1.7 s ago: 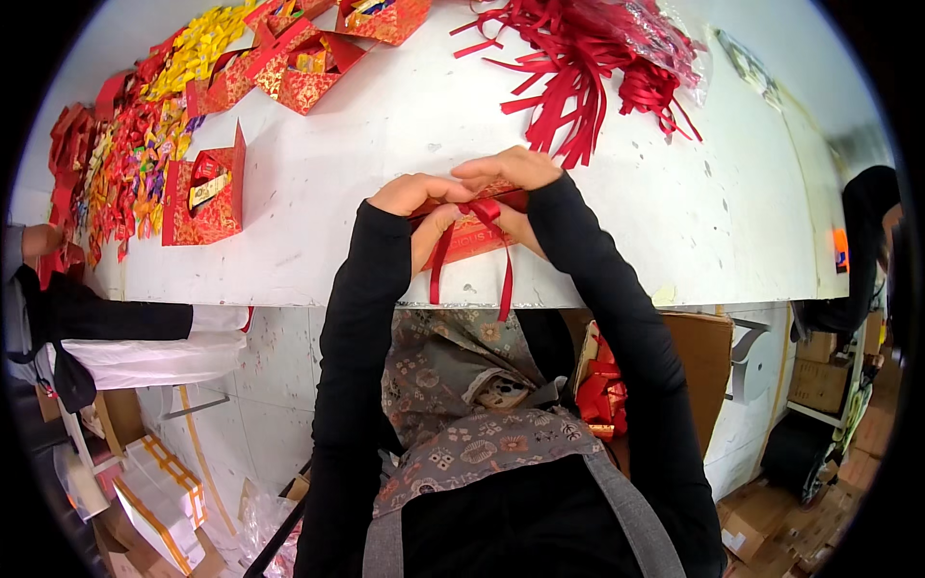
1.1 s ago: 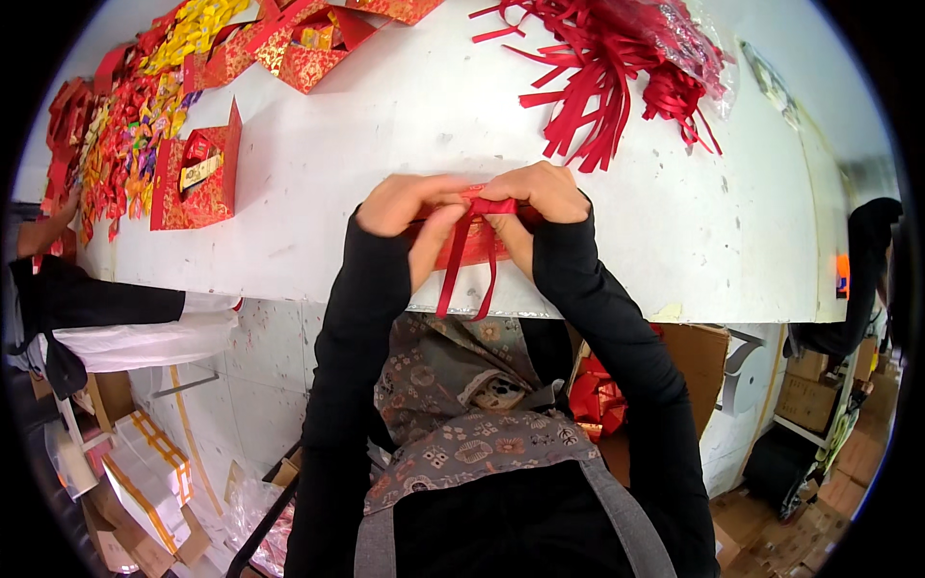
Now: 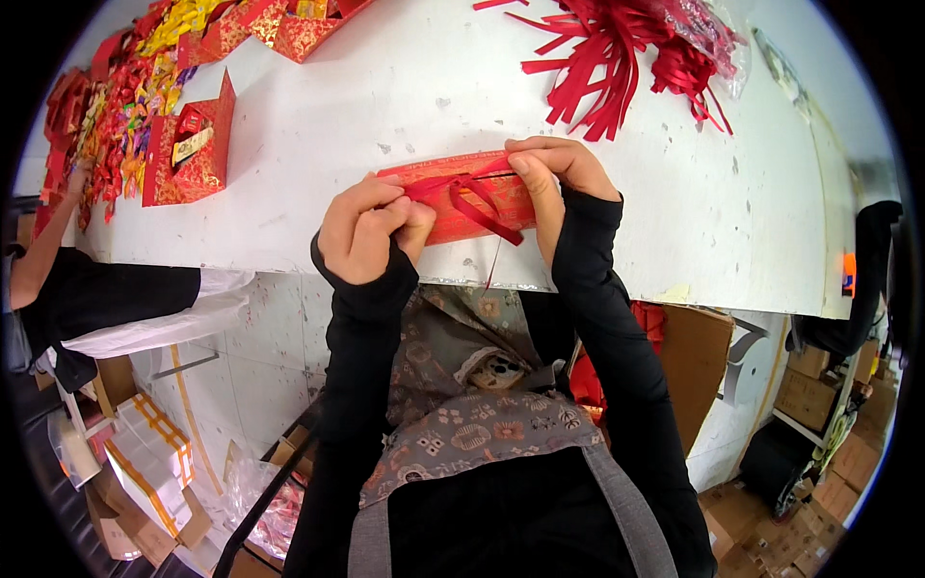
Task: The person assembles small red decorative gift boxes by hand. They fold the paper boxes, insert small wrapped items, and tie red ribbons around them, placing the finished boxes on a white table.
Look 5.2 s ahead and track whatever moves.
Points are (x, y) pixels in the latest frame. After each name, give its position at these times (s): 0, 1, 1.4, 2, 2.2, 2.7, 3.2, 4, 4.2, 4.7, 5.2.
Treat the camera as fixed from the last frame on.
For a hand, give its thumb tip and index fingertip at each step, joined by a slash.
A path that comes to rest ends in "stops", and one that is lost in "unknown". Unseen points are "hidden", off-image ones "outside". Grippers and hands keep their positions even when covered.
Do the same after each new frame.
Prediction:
red and gold gift box: (457, 198) (458, 198) (436, 211) hidden hidden hidden hidden hidden hidden hidden hidden
red and gold gift box: (189, 149) (189, 149) (189, 149) (355, 169) (417, 178) (430, 173) (452, 171) (443, 176) (454, 172) (471, 176) (478, 180)
red satin ribbon: (462, 185) (443, 184) (449, 202) hidden hidden hidden hidden hidden hidden hidden hidden
red satin ribbon: hidden hidden hidden hidden hidden hidden (560, 105) (512, 167) (513, 168) (529, 184) (556, 170)
left hand: (401, 198)/(401, 205) (450, 216)/(384, 120) (351, 166)/(309, 123) (276, 173)/(274, 149) (410, 224)/(392, 162) (414, 215)/(388, 153) (439, 208)/(408, 157) (444, 212)/(433, 189) (439, 214)/(439, 193) (436, 223)/(449, 182) (453, 218)/(426, 149)
right hand: (514, 161)/(523, 159) (475, 223)/(505, 123) (471, 263)/(446, 182) (453, 228)/(459, 209) (420, 248)/(416, 235) (575, 68)/(563, 52) (555, 112)/(554, 106) (493, 181)/(497, 181) (500, 172)/(496, 180) (460, 266)/(464, 261) (495, 195)/(485, 210)

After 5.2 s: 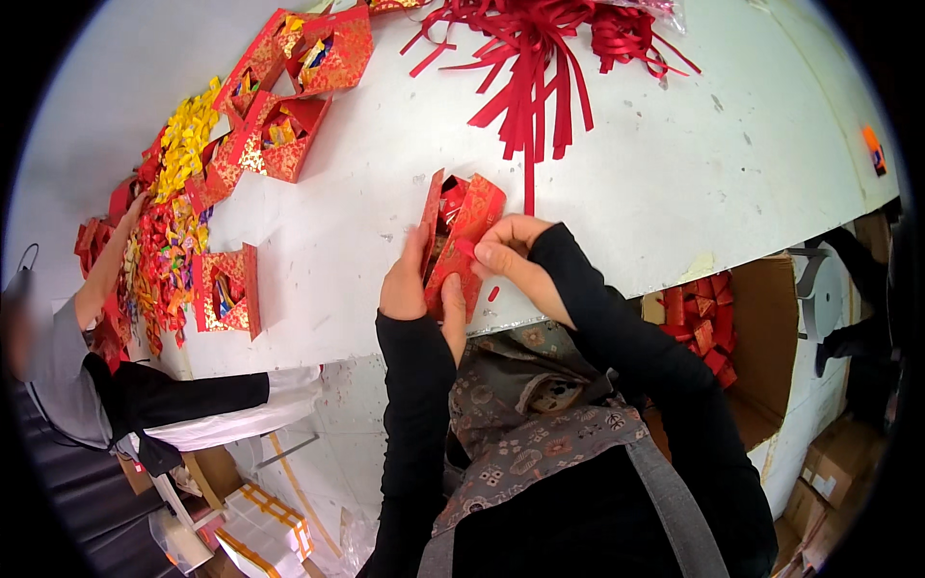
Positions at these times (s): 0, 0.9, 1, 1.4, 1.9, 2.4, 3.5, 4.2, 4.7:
red and gold gift box: (460, 243) (467, 265) (467, 266) (469, 264) (469, 264) (466, 278) (362, 363) (396, 316) (456, 332)
red satin ribbon: (529, 202) (531, 207) (535, 228) (537, 221) (536, 219) (533, 213) (331, 341) (378, 235) (421, 271)
left hand: (457, 278)/(412, 230) (461, 291)/(426, 250) (459, 292)/(425, 252) (466, 295)/(434, 255) (471, 298)/(438, 258) (447, 278)/(440, 277) (171, 275)/(197, 264) (363, 231)/(392, 240) (418, 310)/(427, 297)
right hand: (481, 248)/(482, 262) (505, 269)/(507, 279) (486, 294)/(496, 306) (472, 282)/(487, 293) (468, 283)/(479, 292) (463, 276)/(478, 282) (444, 301)/(409, 315) (397, 234)/(373, 200) (440, 276)/(378, 254)

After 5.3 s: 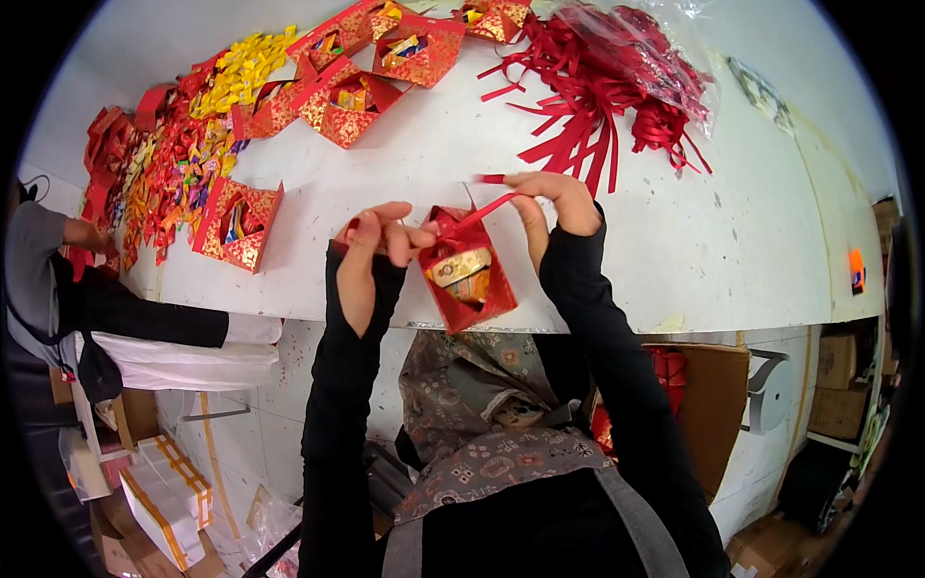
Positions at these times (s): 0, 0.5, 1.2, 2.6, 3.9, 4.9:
red and gold gift box: (464, 270) (418, 248) (438, 249) (433, 252) (515, 256) (491, 260)
red satin ribbon: (458, 227) (413, 235) (453, 249) (443, 242) (501, 260) (494, 252)
left hand: (362, 209)/(410, 204) (317, 164)/(340, 164) (462, 274)/(452, 267) (438, 249)/(437, 241) (482, 246)/(497, 230) (482, 258)/(456, 234)
right hand: (523, 190)/(527, 189) (467, 233)/(468, 205) (471, 263)/(464, 222) (454, 228)/(448, 223) (513, 309)/(517, 286) (502, 255)/(498, 237)

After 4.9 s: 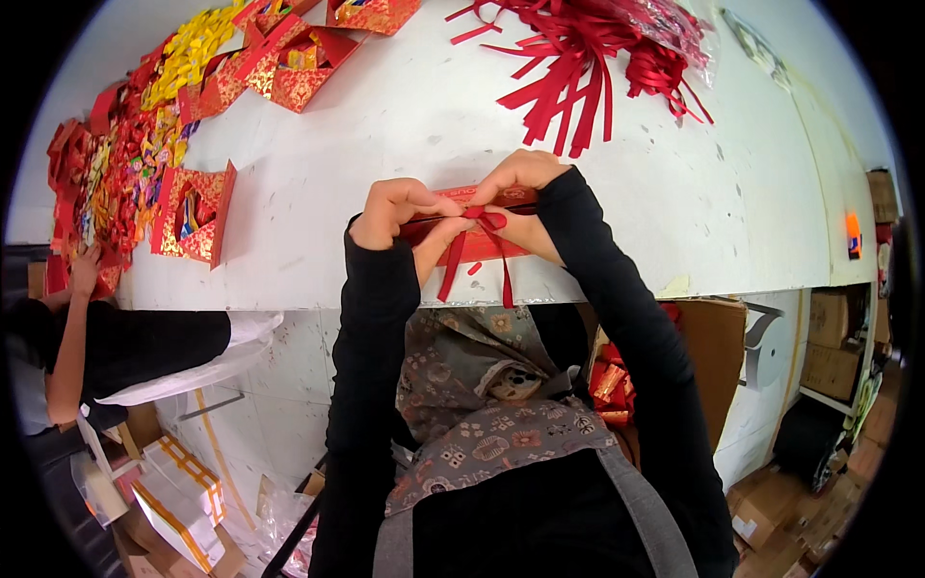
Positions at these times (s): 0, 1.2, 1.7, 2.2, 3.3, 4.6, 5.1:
red and gold gift box: (473, 225) (464, 232) (465, 236) (481, 237) (491, 239) (498, 241) (505, 244)
red satin ribbon: (476, 217) (465, 230) (474, 227) (484, 234) (484, 233) (494, 240) (499, 244)
left hand: (461, 225)/(429, 200) (407, 231)/(414, 231) (402, 243)/(405, 248) (477, 230)/(467, 222) (470, 234)/(473, 223) (474, 234)/(478, 231) (472, 243)/(478, 232)
right hand: (484, 219)/(479, 199) (504, 221)/(506, 206) (522, 210)/(526, 203) (513, 211)/(513, 201) (519, 229)/(510, 219) (521, 238)/(530, 225) (512, 260)/(526, 249)

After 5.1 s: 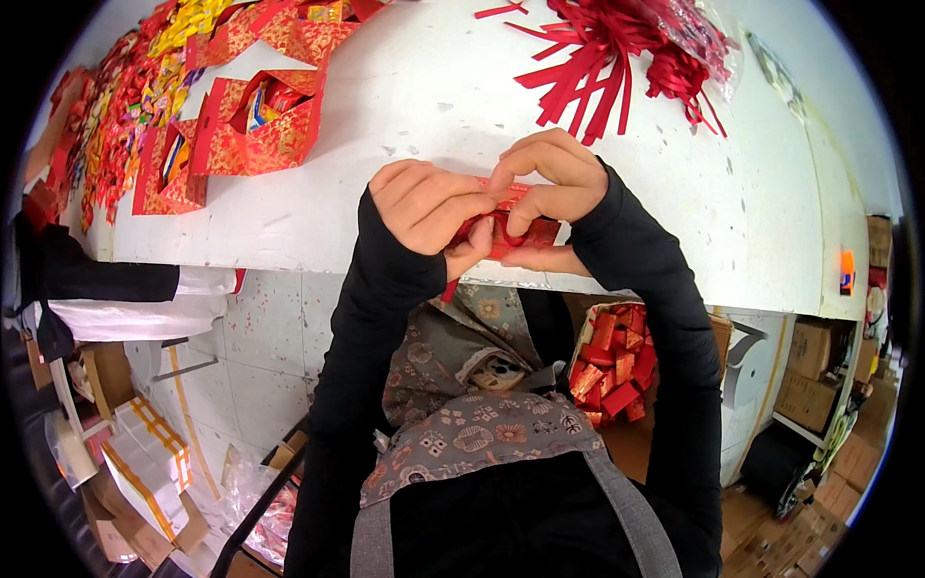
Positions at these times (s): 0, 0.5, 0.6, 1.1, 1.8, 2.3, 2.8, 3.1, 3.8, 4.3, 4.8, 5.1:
red and gold gift box: (504, 223) (505, 231) (506, 232) (487, 223) (494, 222) (642, 405) hidden hidden hidden hidden hidden hidden
red and gold gift box: (262, 121) (262, 121) (262, 121) (262, 121) (262, 121) (262, 121) (284, 147) (422, 198) (457, 154) (461, 151) (457, 167) (468, 164)
red satin ribbon: hidden hidden hidden hidden hidden hidden hidden hidden (507, 60) (531, 148) (461, 180) (473, 181)
right hand: (511, 238)/(530, 227) (511, 238)/(522, 217) (510, 234)/(522, 215) (548, 241)/(553, 197) (523, 205)/(510, 185) (659, 336)/(639, 300) (365, 137)/(370, 138) (489, 264)/(487, 191) (511, 58)/(515, 64) (476, 185)/(482, 205) (456, 180)/(471, 198) (497, 207)/(510, 177)

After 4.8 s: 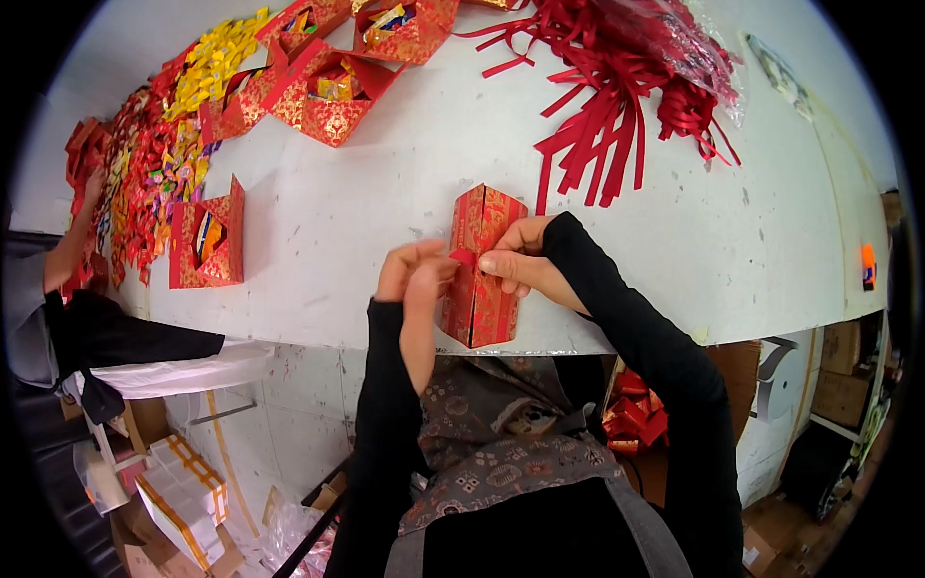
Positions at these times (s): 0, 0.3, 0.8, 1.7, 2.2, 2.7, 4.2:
red and gold gift box: (481, 266) (490, 270) (479, 436) (477, 380) (452, 302) (425, 313) (447, 305)
red satin ribbon: (487, 260) (498, 264) (442, 330) (468, 271) (443, 221) (383, 292) (461, 255)
left hand: (443, 268)/(446, 255) (407, 257)/(411, 256) (227, 240)/(234, 210) (432, 287)/(459, 270) (344, 205)/(379, 190) (400, 372)/(430, 332) (451, 279)/(459, 268)
right hand: (482, 260)/(497, 274) (522, 287)/(532, 256) (527, 317)/(506, 306) (543, 267)/(493, 272) (514, 161)/(494, 161) (465, 252)/(451, 216) (467, 253)/(462, 243)

